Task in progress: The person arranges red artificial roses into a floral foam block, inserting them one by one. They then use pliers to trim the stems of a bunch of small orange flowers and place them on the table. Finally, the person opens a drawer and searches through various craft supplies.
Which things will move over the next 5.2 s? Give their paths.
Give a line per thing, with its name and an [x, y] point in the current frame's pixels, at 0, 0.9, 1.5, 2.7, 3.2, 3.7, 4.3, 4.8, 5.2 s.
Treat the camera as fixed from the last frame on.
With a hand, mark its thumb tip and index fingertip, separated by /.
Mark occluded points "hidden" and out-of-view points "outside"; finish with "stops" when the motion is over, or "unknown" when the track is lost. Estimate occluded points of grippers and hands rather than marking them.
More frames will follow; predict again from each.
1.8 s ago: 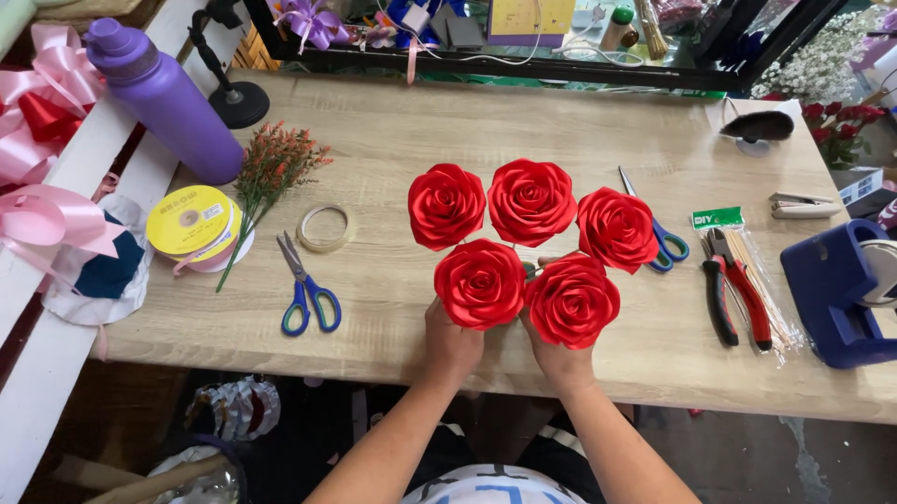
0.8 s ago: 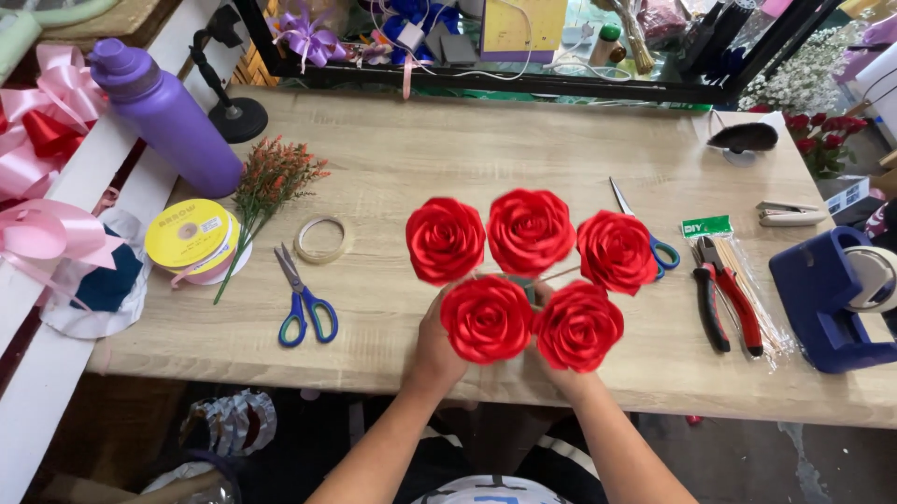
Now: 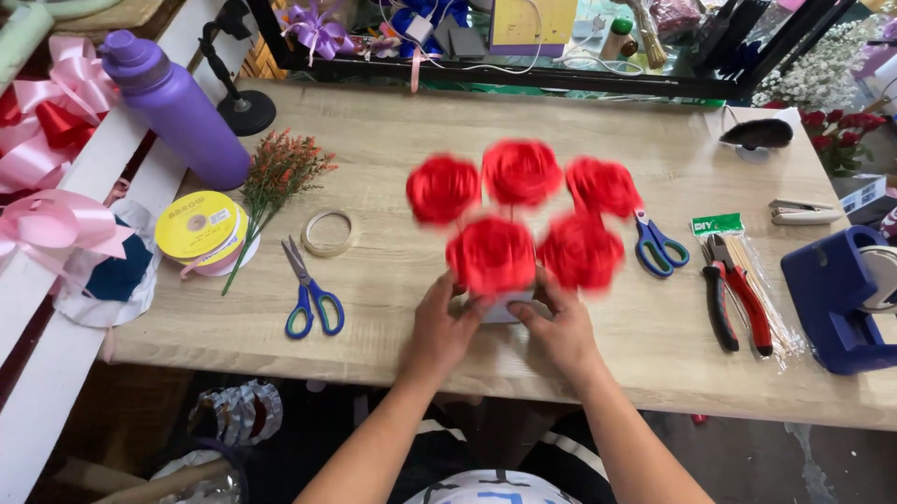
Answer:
red rose arrangement in white box: [510, 245] [499, 238] [436, 224] stops
bunch of small orange flowers: [275, 186] [275, 186] [275, 186] [275, 186] [275, 186] [280, 194] [290, 146] [409, 204] [500, 256]
left hand: [493, 303]/[468, 271] [485, 300]/[463, 255] [427, 245]/[412, 233] [498, 357]/[504, 284] [253, 275]/[239, 265] [282, 264]/[284, 258] [300, 268]/[305, 259] [422, 325]/[425, 313] [460, 353]/[460, 346]
right hand: [503, 307]/[522, 263] [499, 309]/[514, 266] [519, 296]/[519, 266] [521, 340]/[471, 314] [575, 355]/[567, 350] [570, 361]/[562, 355] [571, 361]/[560, 357] [580, 347]/[572, 339] [707, 305]/[731, 294]

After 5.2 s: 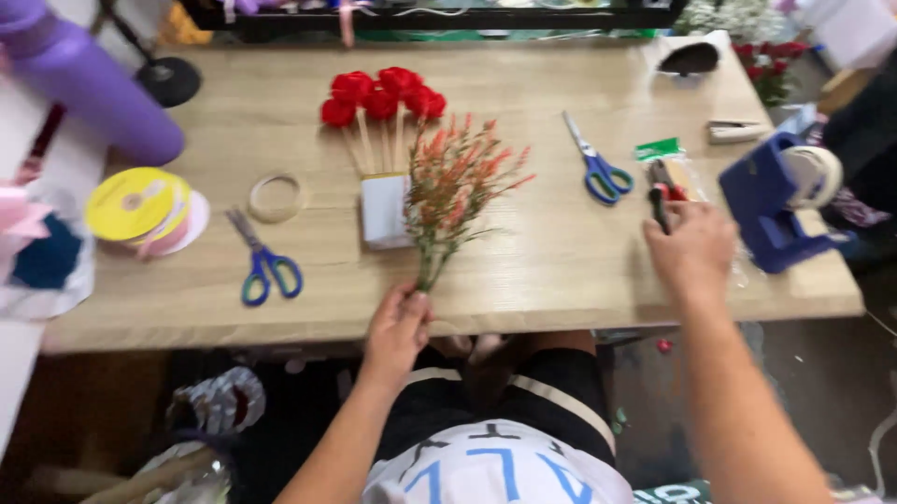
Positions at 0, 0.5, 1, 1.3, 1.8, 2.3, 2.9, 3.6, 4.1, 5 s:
bunch of small orange flowers: [451, 200] [466, 180] [473, 162] [485, 178] [474, 193] [442, 195] [419, 169] [422, 171] [426, 166] [431, 174]
red and black pliers: [664, 196] [708, 177] [540, 249] [528, 219] [516, 227] [544, 234] [527, 287] [523, 287] [528, 287] [529, 283]
small orange flower sprig: hidden hidden hidden hidden hidden [575, 191] [555, 146] [536, 158] [538, 155] [628, 69]
left hand: [421, 297]/[420, 291] [446, 273]/[446, 266] [476, 260]/[470, 247] [489, 270]/[485, 261] [495, 281]/[490, 271] [492, 267]/[490, 257] [478, 239]/[474, 226] [484, 242]/[477, 231] [486, 239]/[481, 226] [492, 238]/[483, 228]
right hand: [649, 222]/[671, 210] [715, 199]/[714, 203] [518, 282]/[512, 266] [497, 239]/[502, 233] [495, 255]/[503, 259] [520, 253]/[521, 243] [538, 327]/[515, 311] [544, 324]/[518, 311] [523, 316]/[536, 261] [526, 304]/[531, 292]

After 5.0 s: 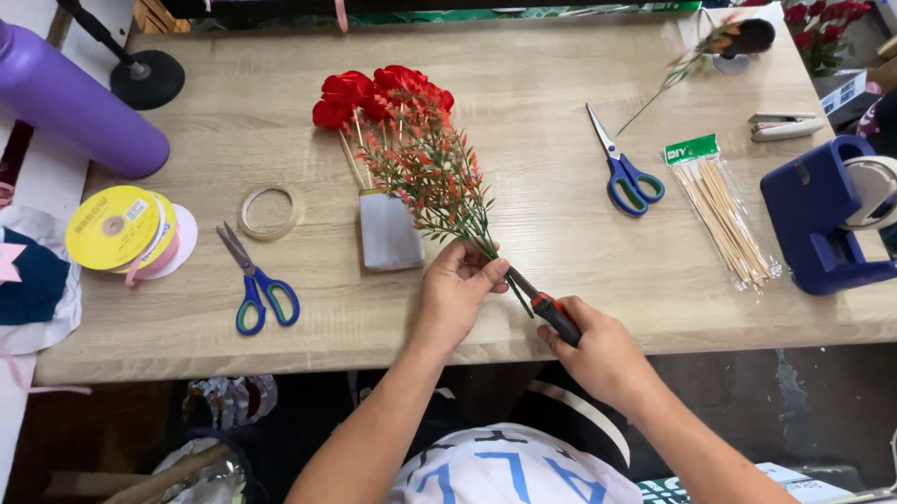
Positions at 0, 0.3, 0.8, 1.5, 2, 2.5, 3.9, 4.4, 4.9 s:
bunch of small orange flowers: [439, 185] [434, 189] [473, 189] [452, 178] [452, 182] [439, 193] [475, 223] [510, 225] [501, 225]
red and black pliers: [547, 308] [571, 297] [588, 298] [526, 329] [534, 326] [527, 336] [557, 286] [553, 273] [563, 266]
left hand: [507, 261]/[497, 248] [486, 264]/[481, 251] [497, 279]/[501, 257] [460, 266]/[470, 265] [467, 268]/[490, 254] [474, 277]/[472, 270] [509, 309]/[503, 296] [520, 319]/[520, 302] [524, 308]/[518, 296]
right hand: [543, 333]/[548, 316] [569, 333]/[576, 302] [586, 338]/[573, 302] [542, 374]/[551, 368] [547, 372]/[523, 327] [540, 384]/[517, 345] [537, 320]/[540, 311] [527, 301]/[532, 301] [528, 288]/[539, 292]

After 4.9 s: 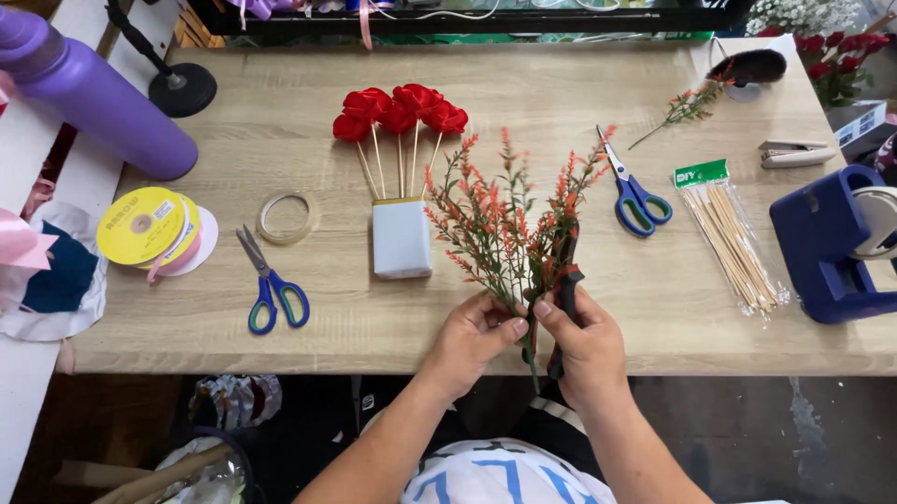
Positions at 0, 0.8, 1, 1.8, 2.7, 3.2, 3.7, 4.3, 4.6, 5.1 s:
bunch of small orange flowers: [507, 238] [498, 214] [465, 201] [471, 205] [472, 224] [474, 225] [466, 220] [463, 224] stops
red and black pliers: [566, 280] [597, 262] [559, 323] [541, 345] [555, 353] [556, 354] [554, 347] [551, 348] [565, 349] [562, 347]
small orange flower sprig: [568, 203] [606, 229] [565, 182] [570, 192] [556, 206] [577, 209] [559, 207] [549, 209] [566, 212] [568, 211]
left hand: [527, 320]/[521, 308] [526, 299]/[522, 290] [507, 287]/[503, 278] [507, 294]/[506, 281] [517, 300]/[518, 292] [519, 299]/[519, 293] [511, 289]/[512, 284] [512, 292]/[512, 289] [519, 296]/[519, 291] [520, 296]/[517, 294]
right hand: [531, 300]/[542, 305] [577, 287]/[575, 277] [558, 359]/[548, 326] [540, 382]/[540, 354] [560, 384]/[553, 347] [548, 375]/[550, 367] [550, 380]/[558, 368] [556, 380]/[569, 382] [556, 371]/[579, 329] [554, 366]/[565, 368]

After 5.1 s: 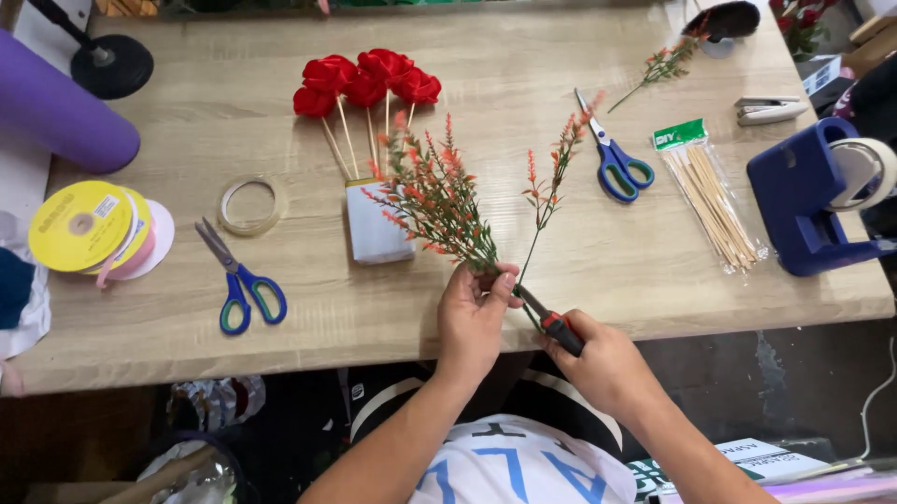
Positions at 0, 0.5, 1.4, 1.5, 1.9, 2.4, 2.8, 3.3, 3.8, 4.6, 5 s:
bunch of small orange flowers: [444, 207] [449, 197] [484, 202] [488, 204] [514, 219] [513, 224] [476, 198] [496, 196] [481, 194] [503, 208] [482, 199]
red and black pliers: [552, 322] [570, 293] [556, 288] [556, 286] [559, 273] [570, 259] [559, 280] [544, 333] [532, 342] [535, 340] [532, 326]
small orange flower sprig: [554, 182] [593, 121] stops
left hand: [508, 274]/[505, 272] [487, 264]/[480, 256] [510, 289]/[507, 267] [509, 288]/[508, 267] [512, 299]/[509, 281] [512, 298]/[509, 286] [489, 280]/[492, 264] [472, 272]/[482, 263] [474, 287]/[469, 279] [480, 281]/[486, 284] [482, 282]/[471, 284]
right hand: [546, 341]/[556, 342] [553, 318]/[562, 305] [513, 306]/[524, 293] [515, 305]/[523, 292] [523, 289]/[532, 281] [531, 275]/[538, 277] [529, 300]/[527, 285] [546, 361]/[549, 368] [543, 373]/[527, 347] [557, 374]/[530, 343] [555, 358]/[532, 323]

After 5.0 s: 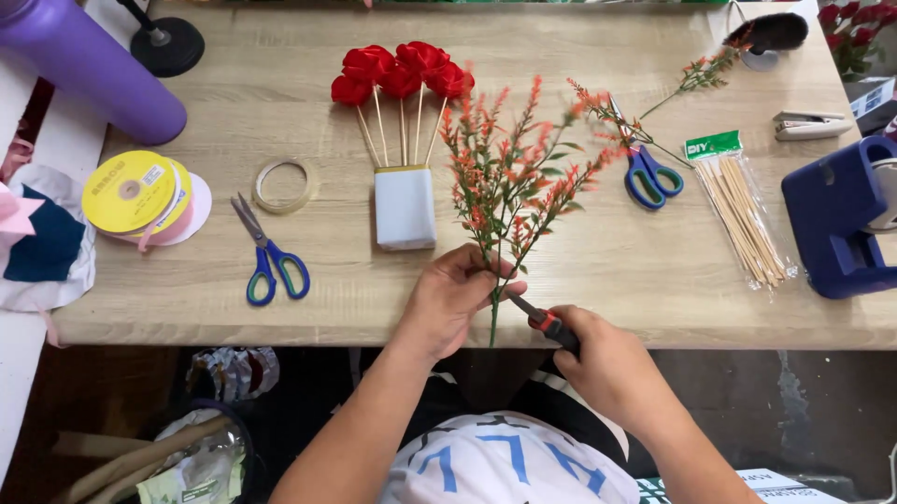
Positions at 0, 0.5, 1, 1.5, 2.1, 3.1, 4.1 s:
bunch of small orange flowers: [507, 193] [506, 188] [511, 190] [535, 189] [528, 164] [572, 219] [473, 179]
red and black pliers: [547, 323] [551, 321] [558, 317] [551, 321] [559, 322] [597, 279] [575, 299]
left hand: [501, 275]/[489, 276] [509, 279]/[508, 279] [505, 279]/[506, 280] [510, 280]/[515, 276] [503, 266]/[506, 258] [536, 297]/[535, 281] [492, 252]/[483, 245]
right hand: [567, 356]/[547, 321] [575, 351]/[552, 318] [576, 349]/[556, 309] [573, 351]/[555, 311] [556, 343]/[546, 328] [536, 288]/[545, 279] [560, 322]/[543, 309]

